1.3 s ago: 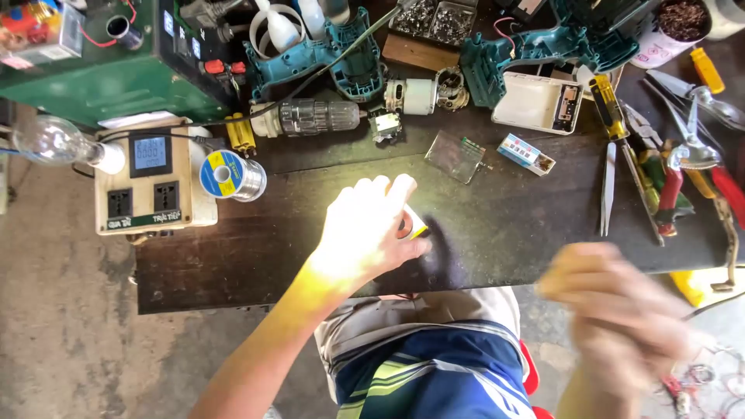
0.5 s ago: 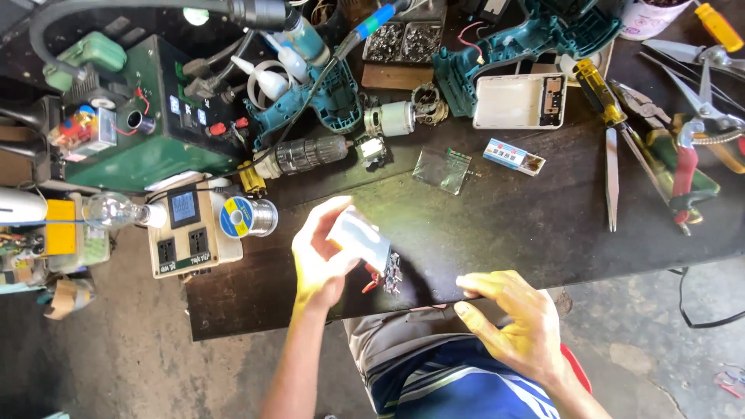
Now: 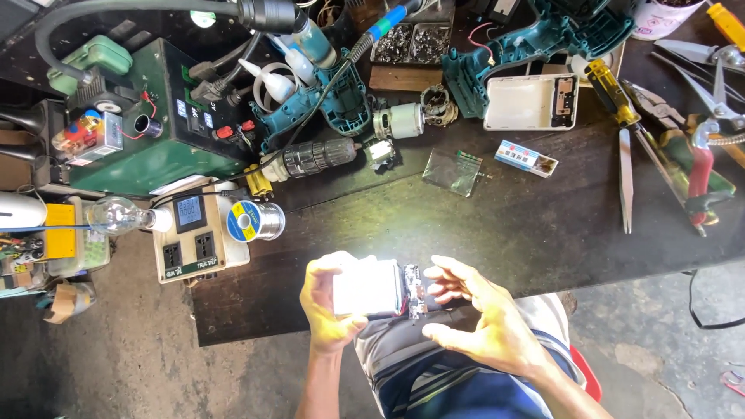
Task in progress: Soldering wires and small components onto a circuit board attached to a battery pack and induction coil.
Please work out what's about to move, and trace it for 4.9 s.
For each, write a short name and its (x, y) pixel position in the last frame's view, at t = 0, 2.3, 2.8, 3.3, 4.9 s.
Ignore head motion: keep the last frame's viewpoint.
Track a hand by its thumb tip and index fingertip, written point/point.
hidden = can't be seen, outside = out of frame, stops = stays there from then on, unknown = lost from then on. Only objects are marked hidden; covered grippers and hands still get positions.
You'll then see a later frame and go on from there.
battery pack with copper coil and attached circuit board: (375, 289) (428, 231) stops
yellow-handled soldering iron: hidden hidden (626, 313) (552, 299) (490, 341)
left hand: (362, 312)/(340, 272) (368, 298)/(365, 296) (401, 291)/(366, 270) (396, 291)/(366, 275) (514, 372)/(513, 366)
right hand: (427, 334)/(435, 262) outside (610, 362)/(609, 322) (557, 348)/(546, 302) unknown

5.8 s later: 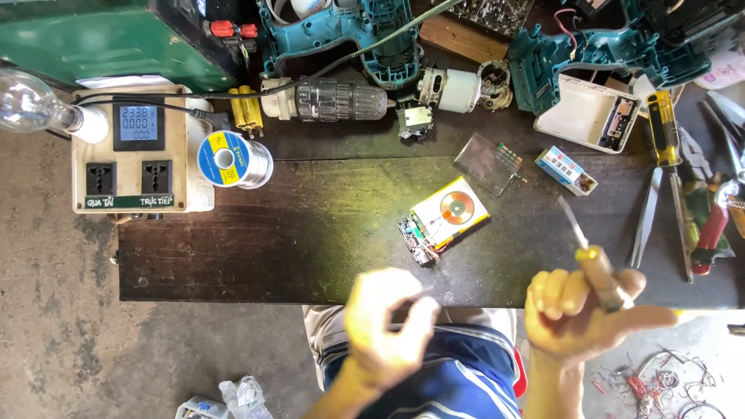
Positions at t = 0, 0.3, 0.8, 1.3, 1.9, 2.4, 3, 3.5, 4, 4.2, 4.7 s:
yellow-handled soldering iron: (596, 270) (543, 242) (500, 240) (478, 239) (483, 227) (486, 225) (491, 226) (487, 231) (480, 226) (479, 230) (479, 242)
left hand: (435, 305)/(421, 292) (421, 275)/(383, 216) (428, 266)/(393, 218) (424, 263)/(393, 217) (424, 263)/(395, 214) (420, 261)/(395, 228) (421, 262)/(395, 225) (399, 237)/(403, 218) (412, 222)/(405, 221) (411, 237)/(402, 233) (426, 263)/(409, 236)
right hand: (661, 322)/(627, 285) (509, 279)/(559, 261) (454, 277)/(505, 253) (435, 262)/(482, 247) (440, 241)/(477, 234) (442, 242)/(486, 230) (446, 245)/(494, 233) (445, 261)/(495, 244) (442, 252)/(485, 235) (441, 254)/(485, 236) (441, 269)/(483, 249)

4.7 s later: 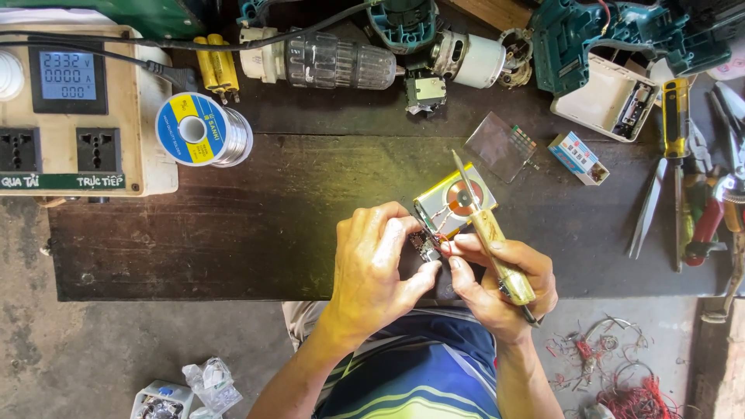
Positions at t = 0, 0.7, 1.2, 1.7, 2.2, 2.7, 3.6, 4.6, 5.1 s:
yellow-handled soldering iron: (490, 235) (484, 244) (581, 291) (558, 293) (544, 280) (537, 273) (530, 271) (529, 265) (535, 254)
left hand: (436, 258)/(419, 230) (435, 257)/(422, 231) (438, 256)/(435, 241) (428, 242)/(429, 234) stops
right hand: (446, 263)/(494, 243) (444, 269)/(486, 260) (620, 313)/(599, 292) (576, 307)/(562, 283) (529, 289)/(546, 268) (524, 273)/(532, 259) (516, 271)/(523, 256) (515, 262)/(518, 251) (525, 250)/(524, 242)

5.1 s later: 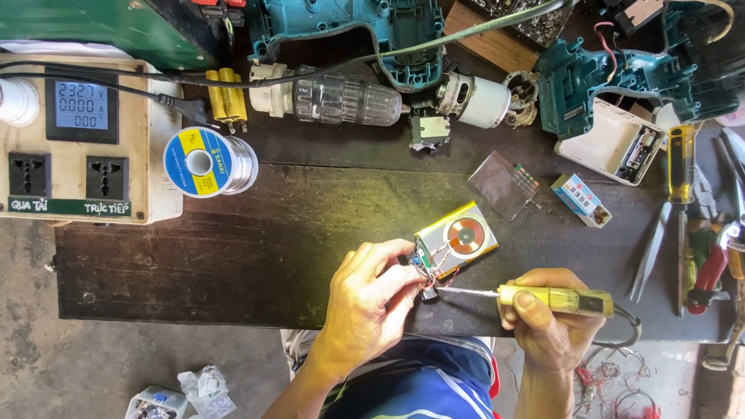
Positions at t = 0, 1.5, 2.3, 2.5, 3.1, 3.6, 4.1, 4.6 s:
battery pack with copper coil and attached circuit board: (454, 244) (475, 255) stops
yellow-handled soldering iron: (531, 298) outside outside outside outside outside outside outside
left hand: (421, 280)/(420, 275) (391, 285)/(405, 277) outside outside outside outside outside outside
right hand: (521, 294)/(521, 285) outside outside outside outside outside outside outside

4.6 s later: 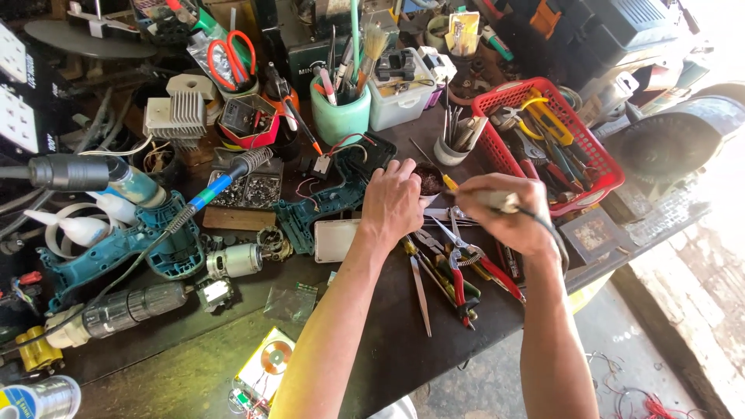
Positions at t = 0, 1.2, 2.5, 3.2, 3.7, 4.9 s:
yellow-handled soldering iron: (489, 200) (527, 367) outside outside outside outside
left hand: (424, 199)/(412, 188) (411, 212)/(415, 173) outside outside outside outside
right hand: (463, 202)/(461, 190) (540, 366)/(526, 361) outside outside outside outside

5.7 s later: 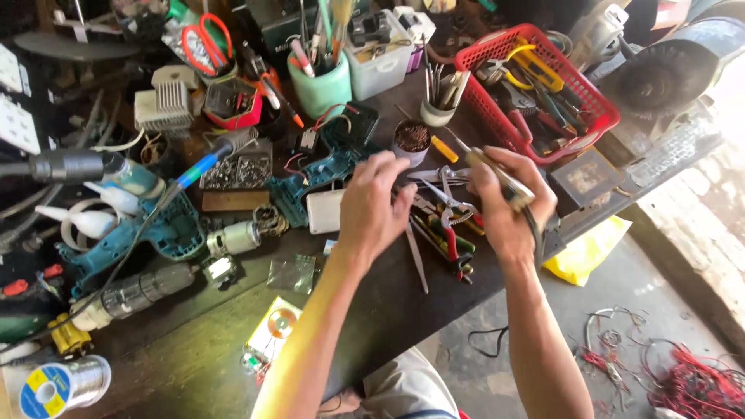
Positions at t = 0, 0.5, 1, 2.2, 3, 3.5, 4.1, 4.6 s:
yellow-handled soldering iron: (491, 172) (461, 145) (459, 127) (542, 141) (455, 146) (446, 135) (455, 118) (499, 109)
left hand: (411, 191)/(406, 167) (417, 159)/(411, 144) stops
right hand: (469, 168)/(483, 150) (441, 144)/(443, 133) (441, 132)/(440, 124) (557, 130)/(538, 130) (441, 156)/(432, 146) (430, 141)/(429, 131) (436, 124)/(434, 118) (478, 101)/(474, 109)

